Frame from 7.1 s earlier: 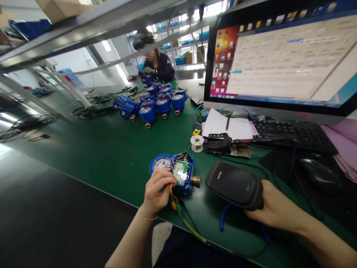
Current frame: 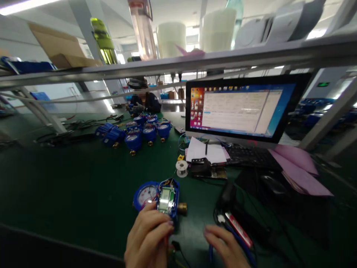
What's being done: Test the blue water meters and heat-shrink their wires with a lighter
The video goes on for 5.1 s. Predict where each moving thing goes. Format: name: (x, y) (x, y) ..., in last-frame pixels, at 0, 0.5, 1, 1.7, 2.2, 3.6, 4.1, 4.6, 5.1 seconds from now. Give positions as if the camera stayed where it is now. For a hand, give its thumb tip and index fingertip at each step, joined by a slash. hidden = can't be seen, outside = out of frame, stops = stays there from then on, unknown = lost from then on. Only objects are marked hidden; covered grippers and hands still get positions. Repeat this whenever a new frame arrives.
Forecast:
blue water meter with open casing: (160, 199) (157, 200) (158, 199) (162, 209) (159, 221) (159, 217) (160, 215) (159, 218) (158, 218)
test cable with yellow and green clips: (173, 252) (201, 213) (186, 197) stops
red lighter: (239, 230) (239, 230) (229, 224) (232, 226) (233, 220) (181, 191) (191, 191) (192, 222) (191, 217)
left hand: (167, 228)/(173, 226) (160, 224)/(165, 220) (146, 192)/(146, 186) (162, 202)/(163, 200) (160, 213)/(161, 219) (161, 206)/(161, 211) (166, 208)/(161, 214) (163, 219)/(161, 222) (166, 217)/(166, 217)

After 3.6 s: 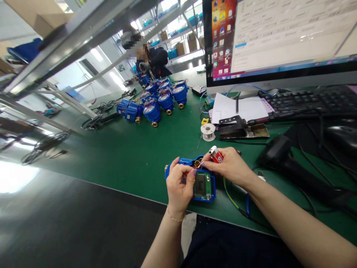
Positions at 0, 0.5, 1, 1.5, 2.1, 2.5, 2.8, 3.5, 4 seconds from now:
red lighter: (216, 156) (230, 155) (237, 187) (231, 180) (231, 183) (228, 182) (233, 181) (225, 179) (222, 177)
left hand: (194, 171)/(195, 175) (200, 172)/(195, 177) (198, 181)/(198, 184) (201, 180)/(202, 179) (202, 177)/(202, 179) (203, 176)/(202, 180) (198, 179)/(198, 180) (202, 178)/(199, 177) (199, 176)/(200, 177)
right hand: (202, 163)/(203, 165) (215, 158)/(214, 158) (228, 171)/(224, 188) (222, 161)/(235, 189) (222, 162)/(232, 193) (218, 173)/(226, 186) (220, 161)/(231, 188) (217, 165)/(228, 187) (214, 162)/(225, 185)

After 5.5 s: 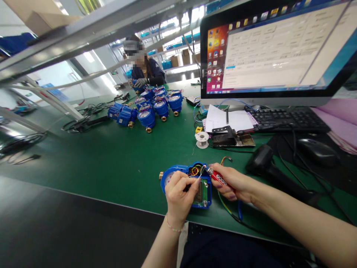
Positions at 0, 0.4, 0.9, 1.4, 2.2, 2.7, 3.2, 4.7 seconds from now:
red lighter: (217, 176) (217, 176) (218, 176) (217, 176) (218, 180) (218, 181) (218, 180) (219, 158)
left hand: (197, 180)/(198, 183) (197, 180)/(198, 183) (197, 180)/(198, 183) (197, 180)/(198, 183) (197, 180)/(198, 182) (197, 180)/(198, 183) (197, 180)/(198, 182) (198, 171)/(198, 173)
right hand: (210, 165)/(219, 184) (211, 164)/(219, 184) (210, 162)/(221, 184) (211, 165)/(220, 184) (210, 166)/(220, 187) (208, 167)/(220, 187) (209, 167)/(221, 187) (206, 167)/(203, 162)

